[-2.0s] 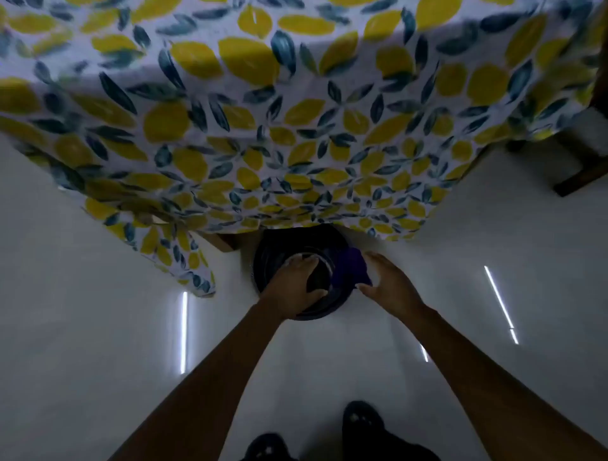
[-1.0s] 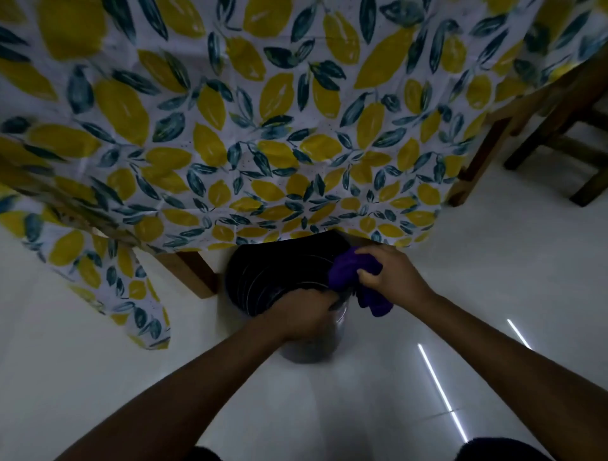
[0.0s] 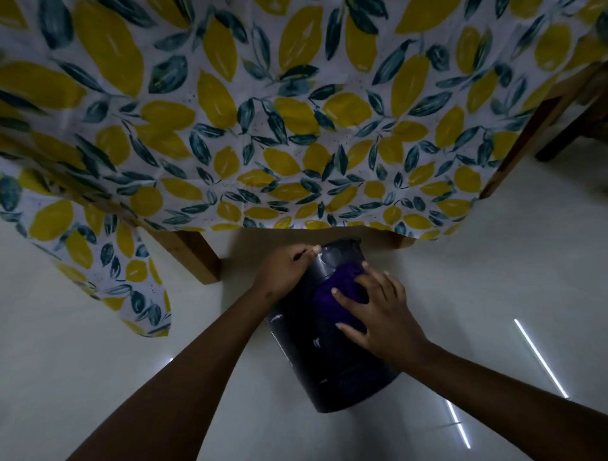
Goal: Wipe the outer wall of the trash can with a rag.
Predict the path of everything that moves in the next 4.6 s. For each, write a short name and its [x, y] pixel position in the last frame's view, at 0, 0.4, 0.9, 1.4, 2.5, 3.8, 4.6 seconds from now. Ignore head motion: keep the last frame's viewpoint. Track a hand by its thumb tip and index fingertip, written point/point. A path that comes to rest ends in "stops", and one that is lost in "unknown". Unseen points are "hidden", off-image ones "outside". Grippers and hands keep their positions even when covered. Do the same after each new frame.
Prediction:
black plastic trash can: [328, 328] [327, 325] [333, 331] [329, 329] [317, 327] [317, 328] [310, 332]
purple rag: [342, 297] [347, 313] [356, 318] [353, 334] [327, 315] [336, 344] [320, 309]
left hand: [317, 247]/[320, 252] [318, 244]/[317, 257] [331, 250]/[329, 261] [320, 251]/[314, 266] [309, 257]/[301, 264] [310, 264]/[300, 266] [293, 268]/[285, 269]
right hand: [341, 322]/[339, 287] [342, 345]/[326, 320] [337, 351]/[315, 329] [336, 375]/[306, 355] [324, 339]/[306, 316] [334, 376]/[301, 370] [321, 340]/[301, 320]

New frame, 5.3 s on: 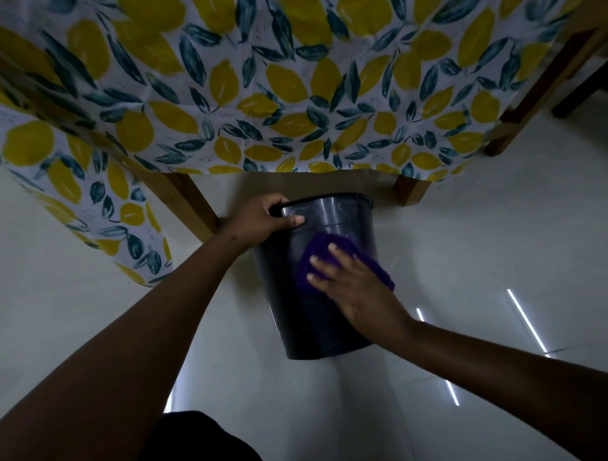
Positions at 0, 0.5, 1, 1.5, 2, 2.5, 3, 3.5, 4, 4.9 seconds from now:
black plastic trash can: [316, 277] [316, 283] [316, 281] [322, 272] [317, 271] [309, 273] [312, 280] [326, 288] [314, 287] [312, 289]
purple rag: [337, 261] [330, 264] [328, 264] [339, 277] [335, 273] [334, 280] [329, 281] [317, 269] [340, 248] [324, 249]
left hand: [301, 219]/[293, 215] [313, 217]/[297, 217] [307, 216]/[301, 210] [315, 210]/[312, 198] [303, 211]/[296, 208] [294, 209]/[283, 208] [315, 196]/[311, 204] [322, 203]/[325, 205] [309, 217]/[287, 222] [300, 223]/[293, 217]
right hand: [333, 293]/[309, 272] [326, 289]/[306, 267] [327, 289]/[309, 262] [323, 308]/[295, 287] [327, 301]/[307, 276] [324, 310]/[300, 290] [317, 311]/[291, 295] [288, 295]/[268, 280] [346, 267]/[333, 242] [331, 274]/[317, 245]

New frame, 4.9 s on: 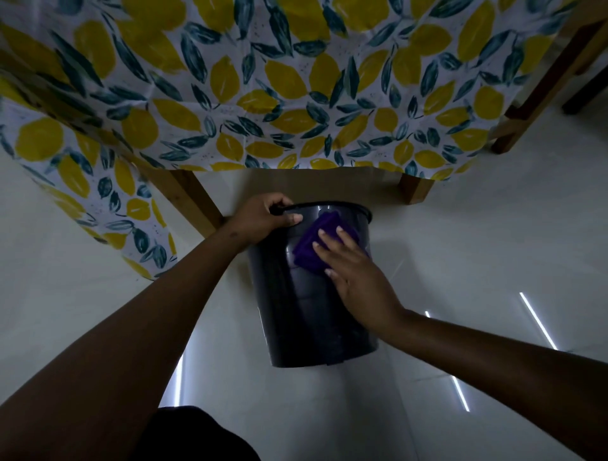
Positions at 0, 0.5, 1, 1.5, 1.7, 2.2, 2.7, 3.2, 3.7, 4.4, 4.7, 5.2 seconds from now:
black plastic trash can: [313, 284] [309, 286] [304, 279] [303, 280] [304, 280] [327, 265] [331, 260] [323, 259] [319, 258] [321, 261] [318, 261] [316, 263]
purple rag: [324, 244] [322, 287] [325, 282] [317, 288] [327, 250] [341, 234] [339, 218] [337, 223] [333, 230] [342, 272] [337, 223] [332, 225]
left hand: [300, 218]/[293, 213] [316, 216]/[306, 216] [297, 206]/[296, 203] [301, 207]/[295, 211] [298, 208]/[293, 210] [317, 201]/[305, 206] [312, 197]/[311, 197] [307, 193]/[299, 201] [309, 197]/[299, 196] [310, 198]/[302, 190] [310, 195]/[302, 199] [302, 196]/[302, 188]
right hand: [331, 269]/[317, 240] [308, 312]/[284, 297] [316, 312]/[287, 298] [307, 321]/[277, 305] [337, 278]/[316, 248] [342, 257]/[321, 232] [345, 239]/[333, 210] [345, 248]/[330, 219] [343, 256]/[327, 229] [327, 302]/[299, 286] [350, 244]/[339, 218] [341, 247]/[331, 220]

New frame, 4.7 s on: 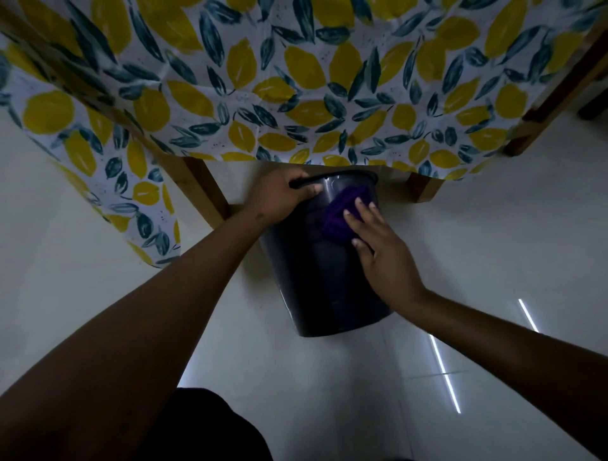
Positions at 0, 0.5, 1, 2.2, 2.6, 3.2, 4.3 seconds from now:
black plastic trash can: [325, 253] [323, 254] [317, 259] [315, 259] [319, 257] [313, 259] [306, 256]
purple rag: [347, 215] [341, 217] [329, 236] [332, 279] [337, 251] [340, 266] [315, 253]
left hand: [321, 185]/[312, 189] [313, 186]/[312, 178] [320, 195]/[309, 184] [324, 196]/[309, 188] [315, 200]/[297, 200] [315, 198]/[308, 187] [306, 198]/[299, 187]
right hand: [359, 237]/[349, 210] [349, 239]/[341, 211] [337, 263]/[324, 234] [330, 321]/[297, 294] [342, 284]/[315, 256] [335, 302]/[305, 277] [329, 282]/[309, 255]

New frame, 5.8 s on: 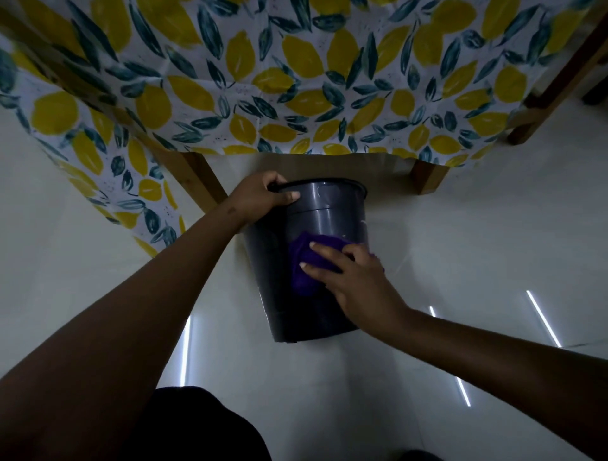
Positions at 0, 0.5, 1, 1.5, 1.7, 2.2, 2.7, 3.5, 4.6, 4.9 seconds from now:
purple rag: [323, 261] [332, 275] [328, 269] [321, 251] [321, 265] [322, 268] [321, 263] [331, 223] [306, 262] [330, 214]
left hand: [301, 193]/[290, 192] [303, 193]/[291, 191] [304, 190]/[293, 182] [297, 197]/[293, 186] [317, 194]/[307, 194] [307, 186]/[300, 183] [293, 182]/[285, 189] [292, 191]/[277, 189] [313, 187]/[299, 192] [300, 189]/[294, 198]
right hand: [328, 284]/[305, 262] [336, 304]/[305, 285] [328, 307]/[293, 284] [335, 276]/[309, 251] [324, 292]/[292, 269] [323, 297]/[293, 274] [326, 287]/[298, 268] [341, 236]/[329, 207] [315, 280]/[289, 263] [348, 234]/[325, 213]

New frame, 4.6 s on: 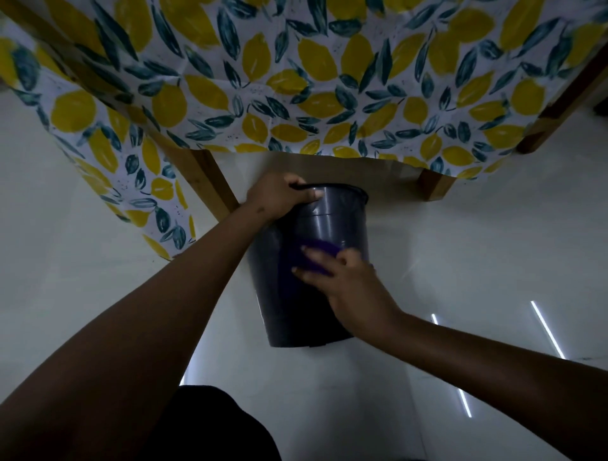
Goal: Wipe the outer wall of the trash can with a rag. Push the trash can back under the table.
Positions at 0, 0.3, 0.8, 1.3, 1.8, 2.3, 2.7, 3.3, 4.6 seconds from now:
black plastic trash can: [309, 265] [324, 266] [321, 265] [319, 262] [320, 274] [319, 262] [323, 263] [332, 255] [321, 246]
purple rag: [313, 265] [339, 218] [337, 219] [328, 265] [334, 255] [334, 269] [346, 231] [406, 231] [404, 234]
left hand: [323, 190]/[309, 195] [310, 193]/[304, 201] [317, 194]/[302, 199] [318, 194]/[308, 195] [309, 203]/[316, 196] [311, 190]/[300, 192] [310, 189]/[305, 191] [321, 185]/[314, 186] [307, 303]/[303, 289]
right hand: [322, 284]/[297, 265] [356, 238]/[335, 216] [356, 238]/[336, 213] [338, 286]/[315, 265] [347, 273]/[324, 250] [348, 293]/[321, 273] [364, 251]/[349, 221] [414, 210]/[415, 191] [397, 212]/[418, 200]

